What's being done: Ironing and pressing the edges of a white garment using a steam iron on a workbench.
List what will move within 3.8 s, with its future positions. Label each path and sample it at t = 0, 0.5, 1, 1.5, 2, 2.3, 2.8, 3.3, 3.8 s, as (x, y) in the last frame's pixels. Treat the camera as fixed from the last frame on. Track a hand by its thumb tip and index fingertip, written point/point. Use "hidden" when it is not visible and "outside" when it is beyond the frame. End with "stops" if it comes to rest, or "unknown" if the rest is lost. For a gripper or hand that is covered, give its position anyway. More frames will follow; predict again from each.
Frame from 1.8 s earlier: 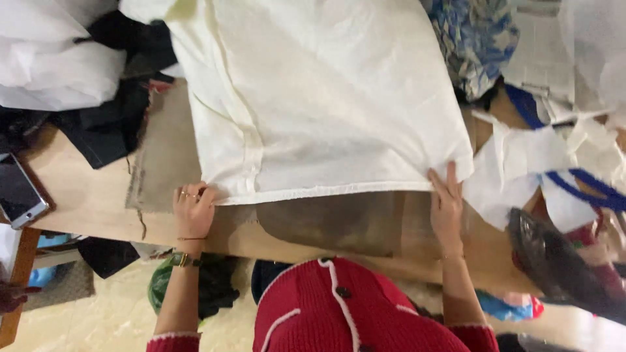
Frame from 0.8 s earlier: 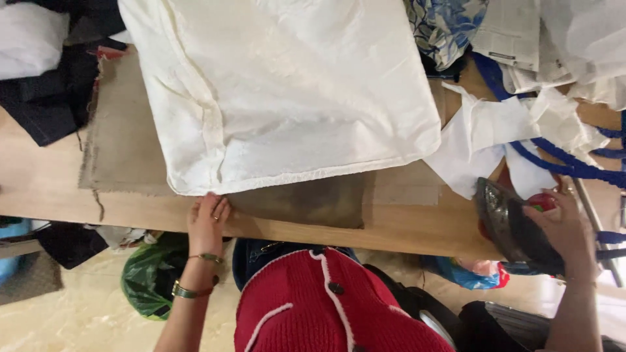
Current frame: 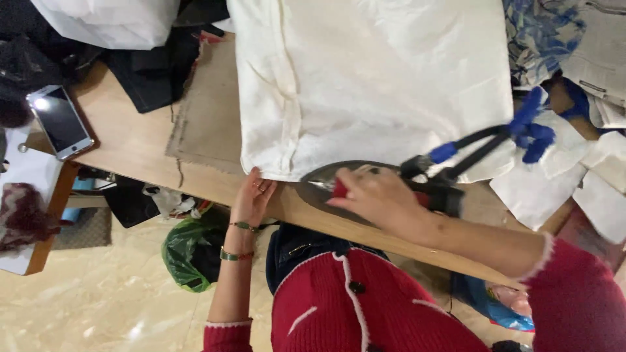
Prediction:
white garment: (372, 78) (373, 80) (372, 77) (368, 81) (370, 85) (364, 82) (335, 88) (338, 78) (337, 82)
steam iron with red handle: (377, 194) (393, 180) (387, 181) (453, 176) (516, 210) (571, 247) (548, 226) (387, 188) (445, 202)
left hand: (255, 168)/(263, 170) (253, 170)/(264, 166) (253, 169)/(263, 164) (249, 170)/(258, 165) (254, 170)/(253, 167) (284, 177)/(284, 176) (198, 164)/(203, 165) (203, 158)/(210, 169) (249, 199)/(254, 187)
right hand: (321, 206)/(335, 185) (350, 200)/(367, 180) (326, 206)/(345, 186) (385, 197)/(401, 182) (452, 200)/(468, 192) (495, 232)/(508, 218) (453, 212)/(471, 195) (315, 210)/(336, 184) (388, 210)/(405, 195)

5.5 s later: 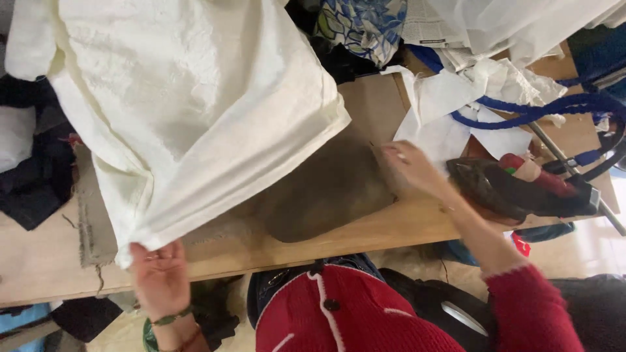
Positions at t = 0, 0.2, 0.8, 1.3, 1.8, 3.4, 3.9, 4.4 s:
white garment: (186, 108) (171, 117) (169, 125) (205, 84) (204, 98) (240, 85) (246, 100) (250, 113)
dark brown pressing pad: (331, 191) (326, 180) (323, 206) stops
left hand: (121, 249)/(134, 253) (74, 272)/(82, 245) (170, 230)/(180, 231) (204, 166)/(230, 169) (248, 170)/(242, 176) (244, 196)/(243, 195) unknown
right hand: (378, 145)/(371, 145) (356, 119)/(353, 113) (317, 130)/(323, 130) (510, 102)/(487, 92) (399, 228)/(396, 216) (376, 199)/(382, 172) (523, 176)/(554, 154) (500, 177)/(510, 152)

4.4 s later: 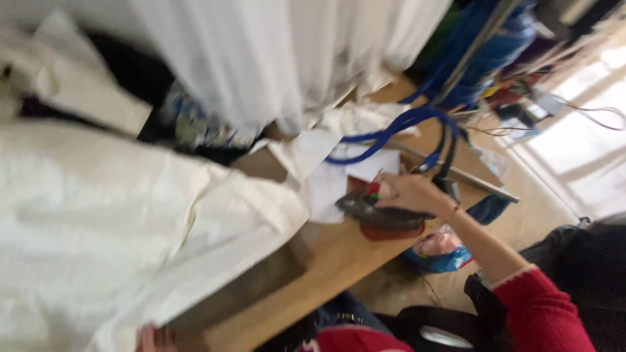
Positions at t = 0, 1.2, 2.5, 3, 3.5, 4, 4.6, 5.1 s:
white garment: (122, 230) (70, 260) (75, 244) (75, 239) (73, 237) (69, 247) (36, 257) (61, 229)
steam iron with red handle: (396, 205) (187, 304) (289, 252) (384, 224) (408, 208) (394, 225) stops
left hand: (150, 316)/(153, 314) (100, 341)/outside (101, 340)/outside (138, 336)/(155, 329) (217, 318)/(217, 313) (232, 303)/(227, 295) (154, 234)/(150, 225) outside
right hand: (379, 200)/(382, 173) (185, 324)/(193, 293) (288, 259)/(301, 237) (376, 206)/(379, 193) (396, 187)/(406, 185) (302, 226)/(286, 213) (228, 209)/(217, 201) (184, 138)/(194, 143)

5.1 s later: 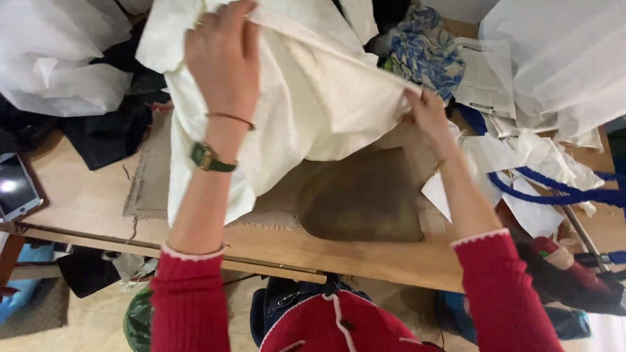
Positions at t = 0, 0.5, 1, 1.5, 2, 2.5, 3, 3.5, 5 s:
white garment: (284, 93) (288, 67) (296, 114) (290, 112) (284, 112) (289, 112) (288, 112) (284, 115) (281, 106)
steam iron with red handle: (562, 274) (562, 274) (562, 274) (553, 263) (507, 249) (372, 208) (372, 207) (360, 199) (458, 202)
left hand: (244, 20)/(244, 22) (268, 33)/(284, 4) (288, 207)/(298, 185) (288, 214)/(281, 211) (293, 194)/(294, 196) (289, 194)/(285, 192) (285, 194)/(283, 192) (280, 198)/(278, 195) (283, 201)/(273, 195)

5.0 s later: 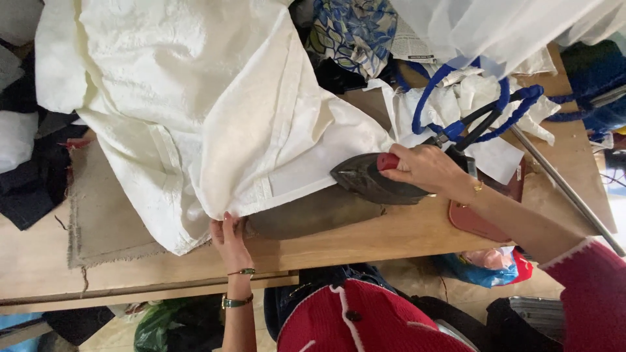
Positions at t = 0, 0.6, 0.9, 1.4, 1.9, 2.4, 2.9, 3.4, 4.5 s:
white garment: (205, 112) (217, 109) (214, 108) (188, 101) (141, 120) (164, 120) (205, 72) (233, 97) (241, 116)
steam iron with red handle: (401, 174) (510, 203) stops
left hand: (229, 214)/(220, 210) (311, 206)/(305, 186) (319, 199)/(315, 181) (297, 194)/(268, 167) outside (137, 254)/(153, 234) (203, 193)/(195, 166) (228, 190)/(216, 157) (234, 205)/(240, 202)
right hand: (390, 174)/(399, 159) (495, 185)/(505, 179) (444, 170)/(448, 146) (338, 132)/(329, 113) (308, 151)/(285, 143) (318, 62)/(316, 54) outside (423, 127)/(430, 115) (325, 166)/(313, 158)

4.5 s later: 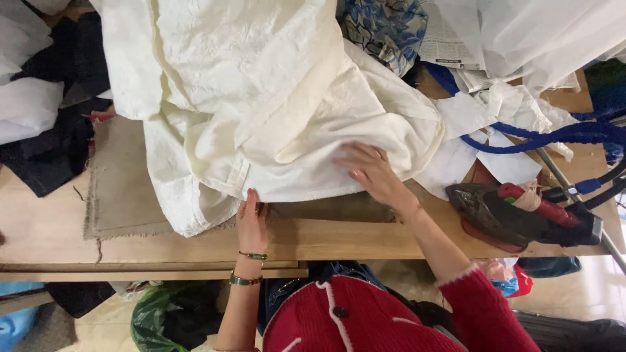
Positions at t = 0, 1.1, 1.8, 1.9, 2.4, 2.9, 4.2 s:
steam iron with red handle: (523, 213) (513, 217) (327, 196) (328, 197) (368, 197) (360, 195) (526, 220)
right hand: (350, 160)/(337, 152) (490, 200)/(506, 203) (289, 205)/(311, 184) (294, 205)/(317, 187) (334, 210)/(360, 188) (330, 204)/(354, 186) (511, 197)/(529, 195)

